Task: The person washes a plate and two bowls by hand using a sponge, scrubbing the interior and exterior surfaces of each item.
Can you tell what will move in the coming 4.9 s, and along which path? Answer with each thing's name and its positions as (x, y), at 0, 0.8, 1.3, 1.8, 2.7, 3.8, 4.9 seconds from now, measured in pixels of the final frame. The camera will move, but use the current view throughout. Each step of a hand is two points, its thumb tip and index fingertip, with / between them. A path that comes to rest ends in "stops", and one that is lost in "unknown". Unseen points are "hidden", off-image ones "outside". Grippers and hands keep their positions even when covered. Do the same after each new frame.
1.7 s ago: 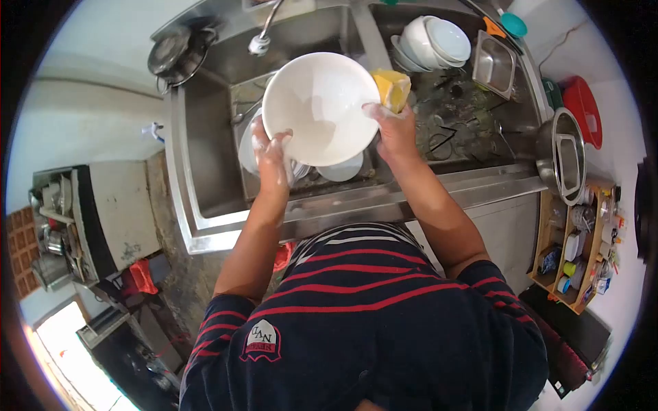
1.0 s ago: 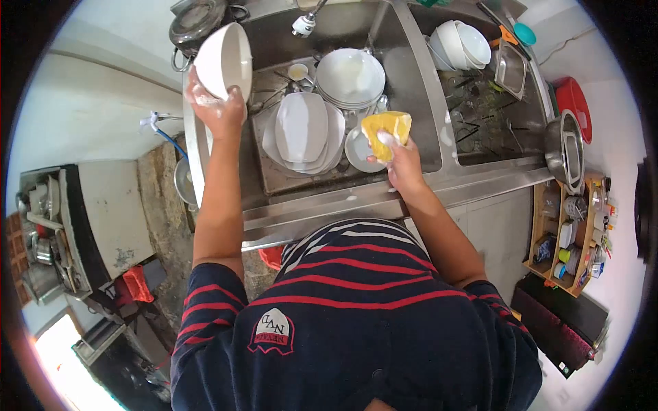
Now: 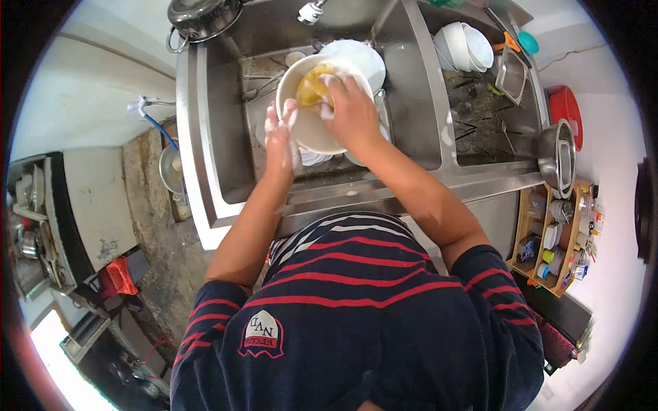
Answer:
large white bowl: (321, 105) (317, 111) (319, 111) (321, 111) (321, 118) (326, 111) (330, 117)
yellow sponge: (314, 86) (317, 119) (324, 118) (332, 117) (329, 147) (320, 138) (313, 138)
left hand: (286, 111)/(281, 95) (274, 104)/(279, 97) (289, 104)/(289, 93) (284, 108)/(289, 96) (294, 100)/(299, 99) (289, 110)/(298, 106) (293, 113)/(309, 114)
right hand: (323, 105)/(325, 81) (327, 124)/(327, 114) (330, 119)/(332, 113) (342, 129)/(342, 116) (347, 162)/(332, 145) (332, 149)/(323, 135) (315, 139)/(313, 120)

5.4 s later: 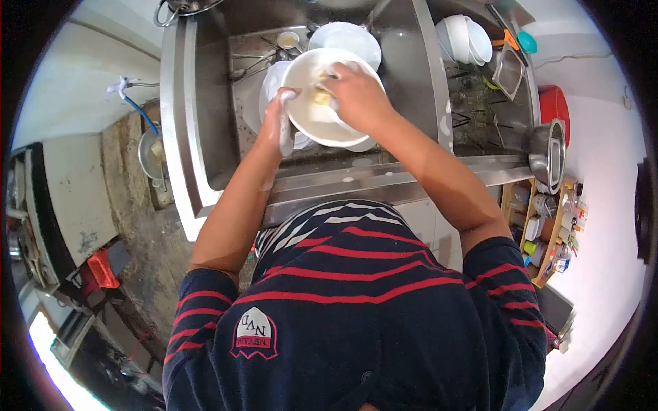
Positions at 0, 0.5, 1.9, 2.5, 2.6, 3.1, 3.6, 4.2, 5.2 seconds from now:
large white bowl: (329, 98) (327, 99) (346, 108) (332, 96) (336, 100) (338, 106) (330, 102) (325, 81) (331, 101)
yellow sponge: (323, 92) (328, 106) (315, 116) (334, 101) (320, 126) (312, 108) (329, 131) (391, 87) (328, 96)
left hand: (291, 88)/(301, 87) (293, 87)/(305, 88) (298, 89)/(310, 86) (290, 88)/(304, 90) (290, 89)/(304, 90) (297, 87)/(310, 89) (289, 74)/(306, 79) (263, 93)/(296, 67) (325, 120)/(321, 100)
right hand: (334, 101)/(320, 89) (339, 106)/(332, 96) (318, 123)/(314, 101) (343, 108)/(332, 92) (334, 125)/(319, 111) (328, 111)/(313, 103) (333, 151)/(321, 119) (387, 53)/(370, 49) (343, 91)/(342, 69)

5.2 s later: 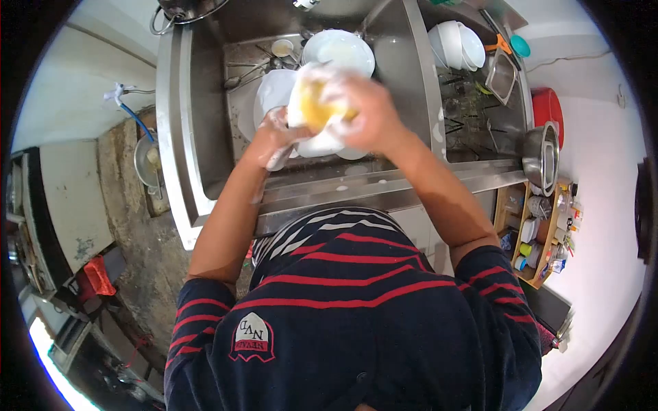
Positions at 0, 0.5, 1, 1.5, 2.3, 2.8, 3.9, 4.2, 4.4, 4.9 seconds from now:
large white bowl: (324, 111) (320, 111) (314, 105) (306, 101) (308, 96) (338, 131) (310, 113) (313, 106) (307, 99) (318, 100)
yellow sponge: (321, 107) (357, 79) (369, 92) (362, 108) (348, 103) (317, 103) (309, 107) (332, 103) (291, 122) (361, 69)
left hand: (318, 131)/(314, 110) (310, 112)/(310, 100) (292, 96)/(301, 85) (280, 91)/(290, 83) (268, 87)/(286, 79) (325, 128)/(326, 113) (295, 102)/(304, 94) (288, 96)/(300, 91) (275, 99)/(290, 92) (283, 90)/(293, 87)
right hand: (335, 101)/(334, 80) (359, 93)/(357, 69) (372, 105)/(370, 88) (363, 110)/(368, 92) (353, 103)/(364, 77) (324, 107)/(318, 84) (318, 118)/(314, 97) (333, 117)/(331, 95) (306, 140)/(297, 120) (366, 80)/(365, 63)

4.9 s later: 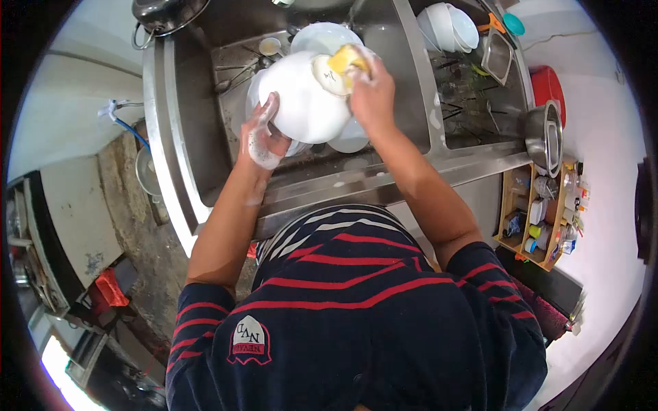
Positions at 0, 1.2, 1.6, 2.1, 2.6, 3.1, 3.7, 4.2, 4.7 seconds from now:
large white bowl: (306, 97) (312, 109) (300, 104) (321, 120) (320, 100) (317, 105) (312, 111) (296, 100) (294, 108)
yellow sponge: (347, 61) (339, 72) (323, 101) (302, 93) (360, 116) (369, 61) (338, 60) (359, 85) (358, 62)
left hand: (268, 91)/(280, 86) (275, 95)/(288, 89) (280, 98)/(288, 92) (313, 127)/(315, 113) (303, 132)/(305, 120) (287, 116)/(287, 107) (255, 86)/(273, 97) (239, 93)/(243, 94) (235, 102)/(242, 106)
right hand: (353, 72)/(351, 54) (346, 76)/(345, 59) (332, 115)/(322, 90) (308, 94)/(296, 75) (358, 87)/(334, 80) (371, 60)/(367, 49) (335, 72)/(341, 42) (356, 82)/(359, 65) (354, 72)/(346, 48)

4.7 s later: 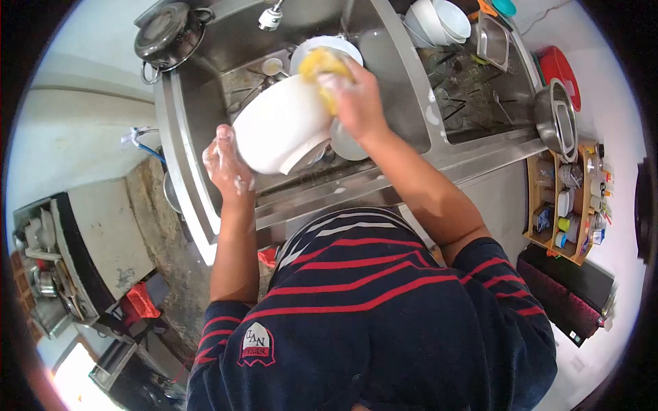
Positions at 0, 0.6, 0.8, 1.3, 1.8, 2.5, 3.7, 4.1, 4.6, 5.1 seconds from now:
large white bowl: (283, 124) (298, 106) (275, 113) (297, 118) (278, 106) (270, 107) (277, 94) (313, 132) (242, 102) (261, 84)
yellow sponge: (325, 73) (262, 142) (301, 95) (319, 67) (326, 105) (323, 60) (333, 69) (285, 93) (318, 127) (330, 93)
left hand: (228, 126)/(237, 128) (240, 112)/(259, 119) (219, 114)/(241, 107) (244, 114)/(268, 95) (254, 107)/(263, 90) (211, 114)/(234, 92) (231, 103)/(251, 80) (247, 100)/(266, 100) (217, 109)/(238, 86) (234, 95)/(259, 70)
right hand: (322, 83)/(312, 62) (281, 151)/(260, 129) (301, 114)/(291, 80) (322, 79)/(315, 51) (323, 121)/(320, 95) (317, 72)/(309, 49) (334, 80)/(346, 44) (295, 101)/(275, 77) (321, 127)/(311, 91) (298, 109)/(303, 69)

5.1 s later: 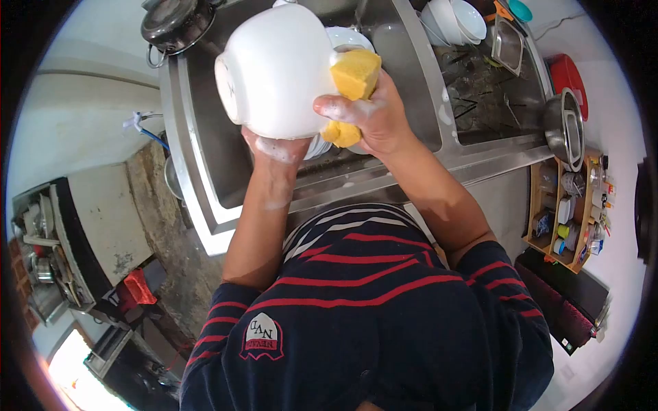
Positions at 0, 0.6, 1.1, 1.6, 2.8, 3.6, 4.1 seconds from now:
large white bowl: (278, 72) (293, 56) (292, 88) (311, 127) (292, 84) (296, 98) (298, 110)
yellow sponge: (353, 86) (380, 36) (337, 84) (283, 115) (358, 106) (292, 157) (292, 150)
left hand: (247, 81)/(274, 57) (222, 79)/(253, 51) (256, 91)/(273, 76) (317, 132)/(315, 122) (239, 107)/(263, 81) (262, 125)/(267, 108) (259, 120)/(270, 110)
right hand: (319, 100)/(325, 59) (354, 44)/(368, 26) (325, 109)/(322, 77) (297, 117)/(279, 97) (339, 103)/(327, 79) (302, 157)/(288, 131) (308, 157)/(304, 137)

